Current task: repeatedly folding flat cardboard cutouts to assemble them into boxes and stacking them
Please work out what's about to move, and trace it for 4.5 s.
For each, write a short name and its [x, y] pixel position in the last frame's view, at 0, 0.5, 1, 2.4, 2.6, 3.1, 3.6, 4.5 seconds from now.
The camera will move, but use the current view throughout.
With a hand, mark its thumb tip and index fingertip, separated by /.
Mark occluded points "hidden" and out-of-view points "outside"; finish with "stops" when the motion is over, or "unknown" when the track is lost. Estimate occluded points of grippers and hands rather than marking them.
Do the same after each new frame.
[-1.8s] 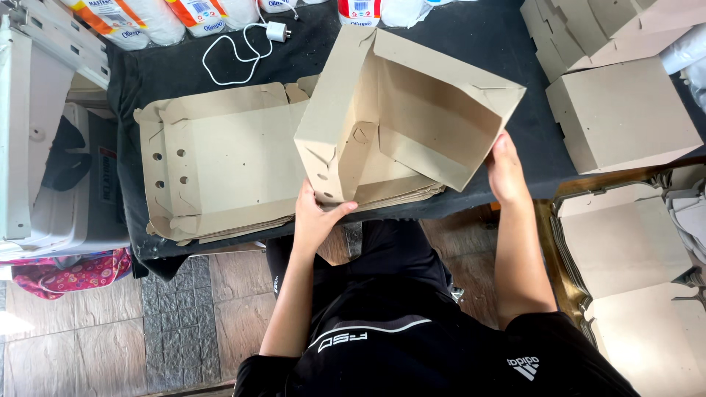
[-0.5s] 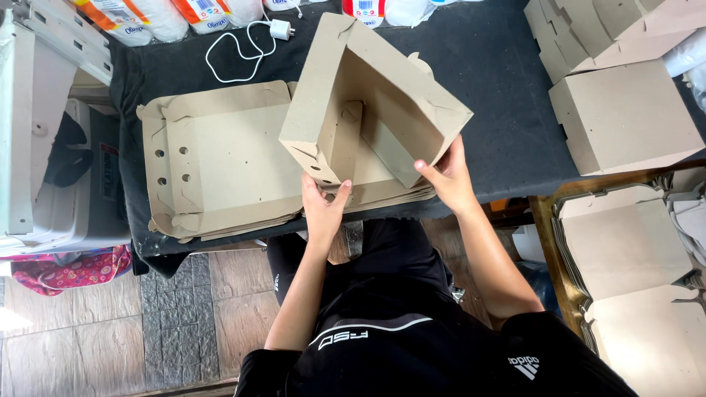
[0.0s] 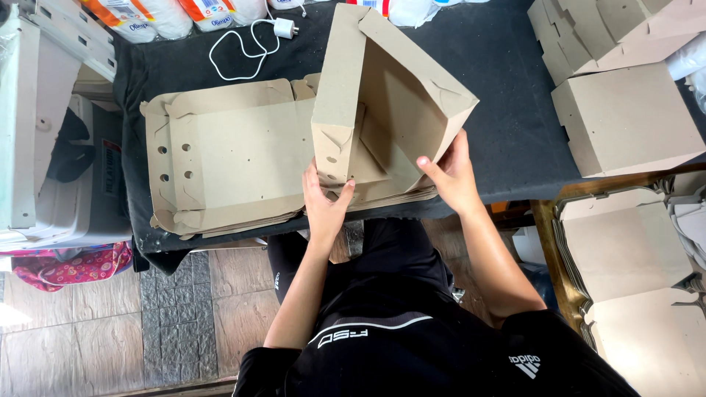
brown cardboard clamshell box: [384, 99] [384, 106] [384, 106] [532, 113] [595, 138] [661, 128] [658, 109] [648, 107]
brown cardboard clamshell box: [276, 152] [276, 152] [276, 152] [276, 152] [276, 152] [276, 152] [276, 152] [361, 129]
left hand: [351, 183]/[316, 156] [376, 190]/[349, 157] [387, 199]/[359, 163] [431, 197]/[422, 169] [430, 199]/[430, 187] [403, 192]/[410, 184] [403, 195]/[403, 183] [372, 178]/[381, 170]
right hand: [418, 156]/[441, 120] [380, 184]/[418, 140] [381, 191]/[409, 150] [526, 190]/[526, 187] [570, 200]/[570, 207] [645, 177]/[641, 191] [644, 161]/[650, 171] [486, 158]/[492, 146]

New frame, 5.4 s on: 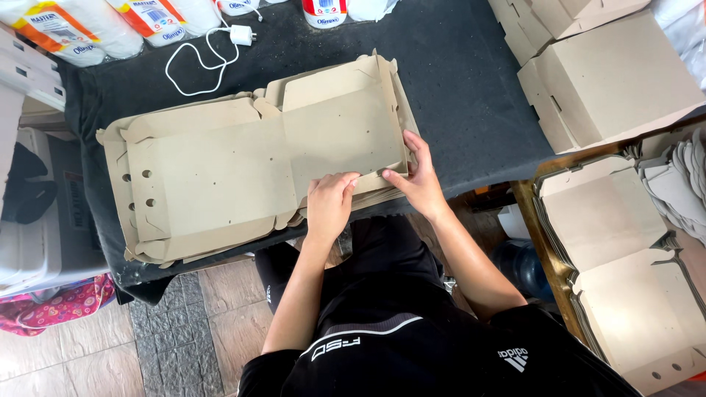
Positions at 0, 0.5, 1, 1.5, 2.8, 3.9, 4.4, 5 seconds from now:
brown cardboard clamshell box: [270, 163] [272, 163] [278, 162] [281, 163] [284, 157] [309, 137] [312, 133] [313, 142]
left hand: [354, 182]/[359, 178] [355, 189]/[360, 184] [355, 204]/[362, 200] [358, 209]/[366, 205] [358, 194]/[368, 187] [328, 196]/[319, 170] [276, 213]/[274, 210] [288, 201]/[279, 208]
right hand: [386, 172]/[409, 130] [389, 167]/[406, 129] [400, 104]/[401, 88] [404, 84]/[397, 74] [415, 87]/[395, 91] [367, 164]/[371, 150] [367, 154]/[367, 143] [352, 156]/[342, 151]

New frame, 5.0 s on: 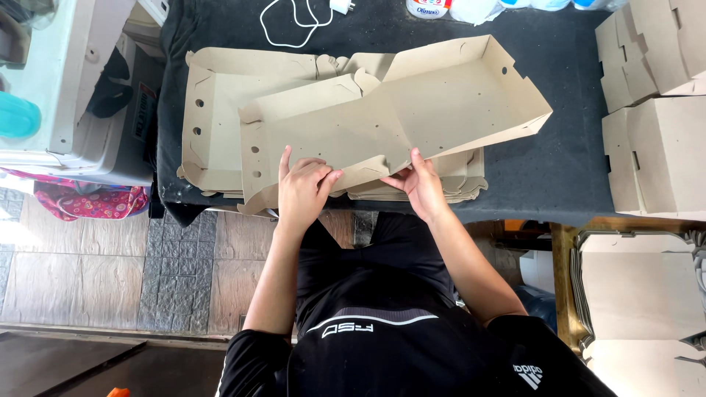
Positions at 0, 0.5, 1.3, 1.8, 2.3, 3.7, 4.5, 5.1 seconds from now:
brown cardboard clamshell box: [386, 124] [384, 116] [389, 116] [394, 117] [402, 117] [423, 113] [424, 113] [421, 122]
left hand: [343, 172]/[331, 176] [359, 168]/[346, 172] [349, 161]/[349, 158] [332, 167]/[294, 145] [378, 178]/[348, 145] [420, 183]/[397, 141] [420, 195]/[402, 160] [421, 211]/[406, 181]
right hand: [414, 150]/[404, 142] [385, 158]/[405, 136] [408, 155]/[410, 146] [415, 163]/[407, 158] [425, 171]/[408, 195] [427, 177]/[421, 165] [435, 157]/[423, 145] [409, 46]/[393, 47]

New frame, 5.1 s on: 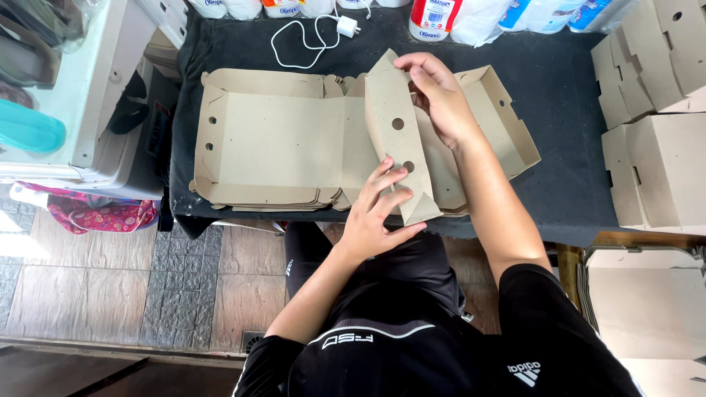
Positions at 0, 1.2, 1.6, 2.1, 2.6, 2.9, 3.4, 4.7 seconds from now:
brown cardboard clamshell box: [425, 138] [434, 145] [437, 151] [466, 115] [442, 121] [445, 121] [440, 131] [443, 131]
left hand: [426, 223]/[410, 194] [431, 229]/[418, 201] [426, 239]/[411, 210] [387, 198]/[368, 181] [379, 160]/[339, 123] [361, 162]/[341, 131] [334, 195]/[348, 161] [326, 197]/[334, 170]
right hand: [412, 66]/[397, 67] [410, 85]/[412, 75] [409, 80]/[413, 73] [397, 100]/[402, 100] [364, 150]/[362, 144] [387, 131]/[384, 123] [447, 95]/[443, 62] [455, 59]/[453, 61]

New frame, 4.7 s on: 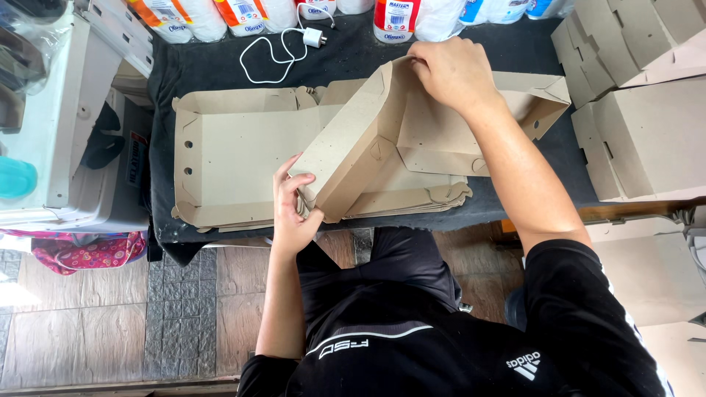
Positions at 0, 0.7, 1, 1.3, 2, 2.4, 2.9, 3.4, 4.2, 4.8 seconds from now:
left hand: [308, 208]/[311, 181] [310, 202]/[310, 173] [310, 202]/[312, 174] [308, 202]/[306, 174] [362, 205]/[351, 174] [354, 187]/[334, 177] [346, 172]/[322, 170] [342, 176]/[320, 171] [362, 217]/[314, 170] [364, 218]/[334, 178]
right hand: [417, 59]/[416, 61] [411, 66]/[390, 75] [412, 75]/[376, 72] [419, 75]/[389, 85] [399, 78]/[397, 72] [396, 81]/[395, 76] [390, 85]/[395, 80] [402, 75]/[406, 71] [578, 101]/[578, 83] [504, 132]/[497, 122]

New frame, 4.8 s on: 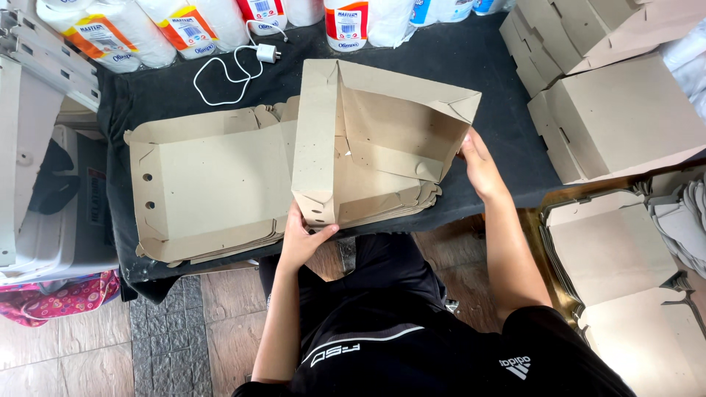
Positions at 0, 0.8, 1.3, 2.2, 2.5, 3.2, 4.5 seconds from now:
brown cardboard clamshell box: [375, 138] [365, 121] [350, 125] [351, 135] [401, 126] [634, 149] [653, 119]
left hand: [340, 229]/[305, 193] [346, 195]/[326, 164] [373, 212]/[343, 174] [351, 201]/[321, 180] [390, 199]/[374, 174] [455, 218]/[462, 215] [469, 198]/[473, 194]
right hand: [463, 131]/[456, 121] [390, 171]/[387, 142] [369, 200]/[369, 163] [383, 209]/[390, 197] [428, 198]/[433, 188] [619, 216]/[621, 224] [653, 160]/[656, 170]

